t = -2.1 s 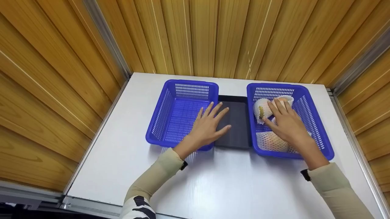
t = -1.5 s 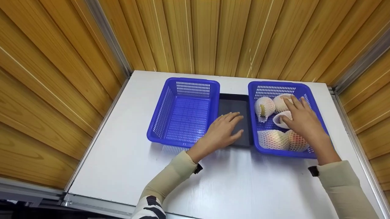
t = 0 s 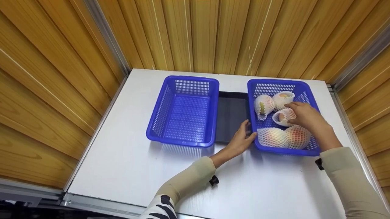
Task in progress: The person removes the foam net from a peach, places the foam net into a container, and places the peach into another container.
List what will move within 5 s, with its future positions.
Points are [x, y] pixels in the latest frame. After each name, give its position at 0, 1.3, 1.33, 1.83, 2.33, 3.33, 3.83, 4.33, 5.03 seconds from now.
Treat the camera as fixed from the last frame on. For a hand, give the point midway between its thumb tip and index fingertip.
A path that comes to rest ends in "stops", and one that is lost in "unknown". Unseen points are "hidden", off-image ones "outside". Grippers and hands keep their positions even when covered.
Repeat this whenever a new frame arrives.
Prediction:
pale yellow-pink peach: [285, 117] [285, 118] [285, 117] [288, 118] [288, 117] [287, 117] [287, 116] [291, 106] [282, 105]
white foam net: [284, 117] [283, 118] [283, 118] [286, 118] [285, 118] [284, 117] [286, 117] [290, 107] [281, 105]

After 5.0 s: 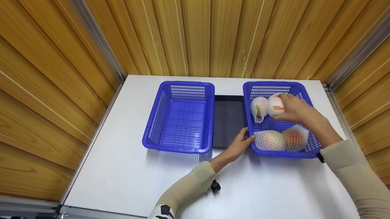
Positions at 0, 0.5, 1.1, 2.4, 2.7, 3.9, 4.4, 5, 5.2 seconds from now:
pale yellow-pink peach: [278, 107] [269, 114] [256, 129] [231, 159] [231, 159] [231, 158] [229, 158] stops
white foam net: [277, 107] [267, 115] [255, 129] [230, 159] [229, 159] [229, 157] [228, 157] stops
left hand: [258, 134] [256, 132] [239, 122] [226, 142] [227, 146] [226, 152] [224, 153] stops
right hand: [279, 109] [272, 116] [259, 130] [235, 161] [234, 161] [233, 159] [231, 159] [229, 157] [232, 155]

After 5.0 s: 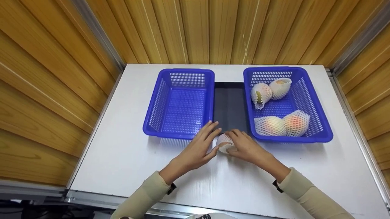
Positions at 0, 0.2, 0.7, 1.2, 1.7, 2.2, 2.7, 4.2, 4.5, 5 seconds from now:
pale yellow-pink peach: [226, 144] [227, 143] [228, 142] [227, 142] [226, 143] [224, 145] [223, 144] [226, 139] [228, 129] [231, 117]
white foam net: [225, 143] [227, 142] [228, 142] [226, 142] [225, 143] [223, 145] [221, 146] [225, 139] [227, 130] [230, 117]
left hand: [223, 140] [223, 141] [224, 144] [223, 145] [223, 153] [215, 157] [210, 155] [211, 155] [215, 156] [221, 142]
right hand: [230, 144] [232, 141] [232, 142] [229, 141] [225, 148] [223, 150] [220, 150] [225, 145] [227, 136] [229, 120]

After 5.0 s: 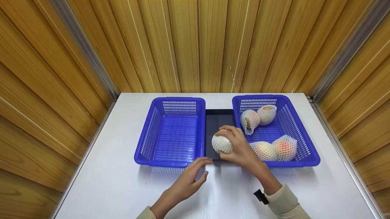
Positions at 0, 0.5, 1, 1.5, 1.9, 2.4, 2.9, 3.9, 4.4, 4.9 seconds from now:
pale yellow-pink peach: [222, 143] [222, 136] [223, 133] [222, 132] [221, 130] [220, 128] [220, 128] [217, 128] [216, 131] [208, 131]
white foam net: [222, 143] [222, 136] [222, 133] [220, 133] [220, 132] [219, 129] [219, 129] [216, 130] [218, 131] [223, 129]
left hand: [214, 169] [210, 148] [212, 140] [211, 136] [215, 136] [218, 132] [219, 133] [219, 134] [217, 136] [211, 133]
right hand: [221, 146] [220, 139] [221, 134] [221, 131] [220, 129] [220, 126] [221, 126] [219, 127] [221, 128] [227, 127]

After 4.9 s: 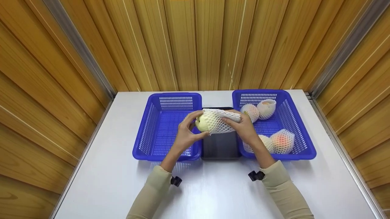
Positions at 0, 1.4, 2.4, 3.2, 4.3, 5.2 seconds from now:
pale yellow-pink peach: [207, 122] [179, 136] [181, 141] [181, 149] [183, 145] [187, 146]
white foam net: [221, 121] [211, 140] [214, 140] [214, 143] stops
left hand: [209, 125] [185, 138] [187, 143] [188, 150] [189, 145] [200, 146]
right hand: [225, 119] [215, 140] [209, 152] [208, 154] [208, 154] [237, 140]

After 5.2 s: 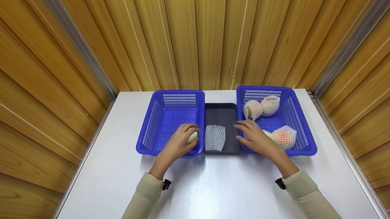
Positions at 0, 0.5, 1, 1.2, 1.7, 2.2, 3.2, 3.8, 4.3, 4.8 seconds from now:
left hand: [202, 137] [211, 142] [226, 151] [232, 151] [241, 142] [246, 138] [247, 141] stops
right hand: [239, 133] [271, 129] [283, 128] [285, 128] [285, 130] [282, 137] [279, 140] [279, 136] [278, 136] [282, 130]

